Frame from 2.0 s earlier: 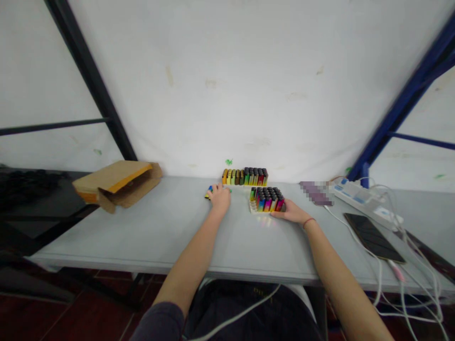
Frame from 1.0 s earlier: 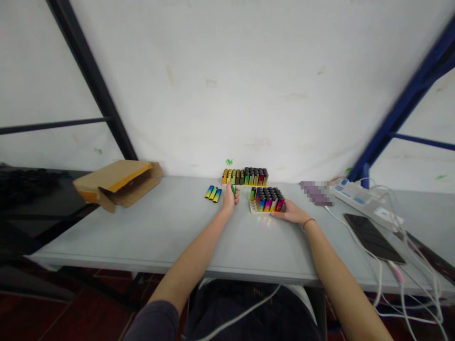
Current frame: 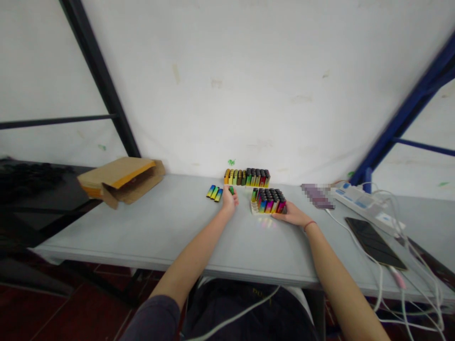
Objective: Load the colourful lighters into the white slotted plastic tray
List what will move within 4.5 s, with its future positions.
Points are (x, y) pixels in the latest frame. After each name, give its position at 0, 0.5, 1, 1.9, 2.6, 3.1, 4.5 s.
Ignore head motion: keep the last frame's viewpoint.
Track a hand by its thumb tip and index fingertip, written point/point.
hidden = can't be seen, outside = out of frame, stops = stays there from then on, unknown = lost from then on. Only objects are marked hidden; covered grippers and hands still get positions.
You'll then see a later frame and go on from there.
green and yellow lighter: (232, 191) (238, 191) (254, 197) stops
blue and yellow lighter: (219, 195) (219, 195) (219, 195) (231, 194) (236, 187) (234, 188) (232, 187)
left hand: (227, 183)/(233, 191) (243, 186)/(242, 186) (255, 195)/(255, 191) (233, 196)/(231, 195) (240, 186)/(238, 182) (239, 184)/(238, 190) (233, 186)/(235, 190)

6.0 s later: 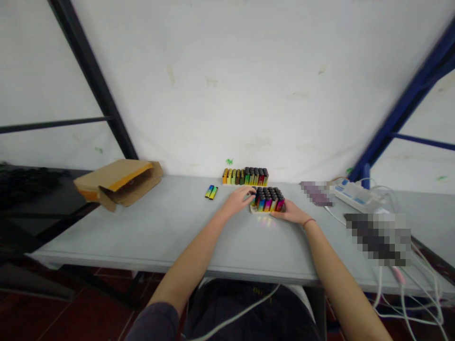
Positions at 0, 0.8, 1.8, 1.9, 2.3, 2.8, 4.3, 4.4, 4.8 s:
green and yellow lighter: (213, 192) (232, 195) (236, 189) (236, 189) (235, 189) (233, 189) (239, 196) (242, 197) (252, 198)
left hand: (255, 197)/(257, 193) (230, 196)/(229, 193) (243, 188)/(239, 193) (242, 187)/(239, 193) (238, 187)/(238, 189) (238, 186)/(237, 191) (243, 185)/(240, 184) unknown

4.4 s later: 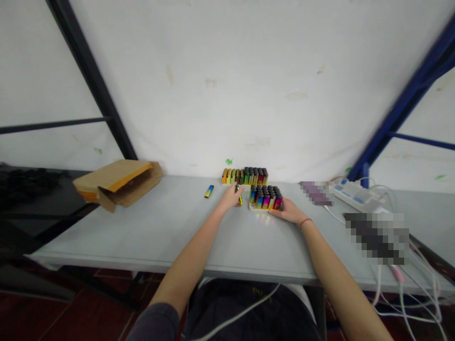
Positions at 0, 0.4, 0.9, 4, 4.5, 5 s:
green and yellow lighter: (241, 196) (251, 198) (253, 200) (254, 196) stops
blue and yellow lighter: (209, 191) (209, 191) (209, 191) (228, 182) stops

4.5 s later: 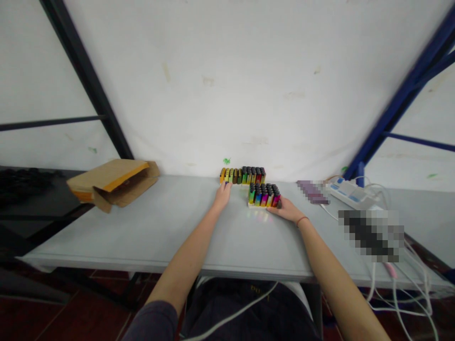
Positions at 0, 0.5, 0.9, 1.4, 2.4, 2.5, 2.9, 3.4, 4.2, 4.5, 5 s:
white slotted tray of lighters: (264, 197) (264, 197) (264, 197) (264, 197) (264, 197) (264, 197) (264, 196) (284, 193) (279, 183) (277, 179) (277, 178)
blue and yellow lighter: (225, 185) (223, 184) (228, 184) (234, 186) (252, 198) (252, 198) (252, 198) hidden hidden hidden hidden
left hand: (229, 183)/(231, 187) (229, 181)/(227, 185) (234, 182)/(231, 181) (241, 187)/(239, 179) (252, 199)/(256, 193) (251, 200)/(255, 193) (253, 200)/(257, 190) (235, 196)/(237, 195) (237, 198)/(239, 195) unknown
right hand: (267, 208)/(269, 198) (268, 208)/(269, 199) (267, 208)/(268, 198) (267, 208)/(269, 199) (267, 208)/(268, 198) (267, 208)/(269, 198) (262, 209)/(266, 189) (279, 205)/(290, 188) unknown

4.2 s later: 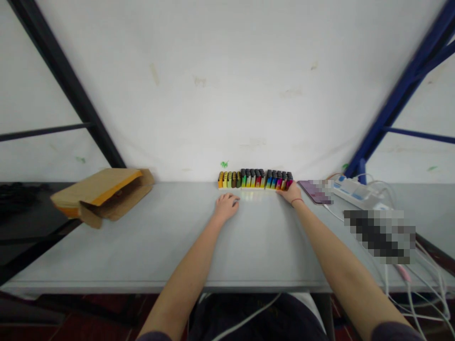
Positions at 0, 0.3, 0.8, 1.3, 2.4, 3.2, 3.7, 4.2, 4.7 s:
white slotted tray of lighters: (279, 184) (277, 180) (277, 179) (277, 179) (277, 179) (277, 179) (279, 183) (280, 186) (282, 200)

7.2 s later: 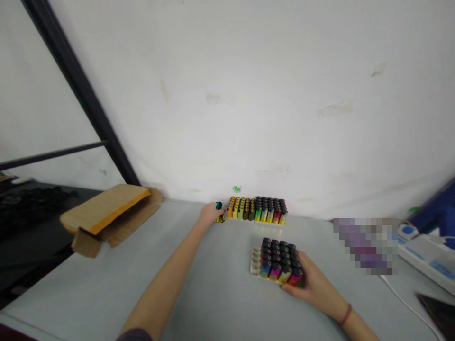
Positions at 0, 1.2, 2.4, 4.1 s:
bunch of blue rainbow lighters: (266, 258) (266, 258) (262, 249) (221, 227)
left hand: (224, 210)/(219, 212) (224, 222)/(224, 205) (272, 281)/(272, 241) (226, 226)/(217, 225)

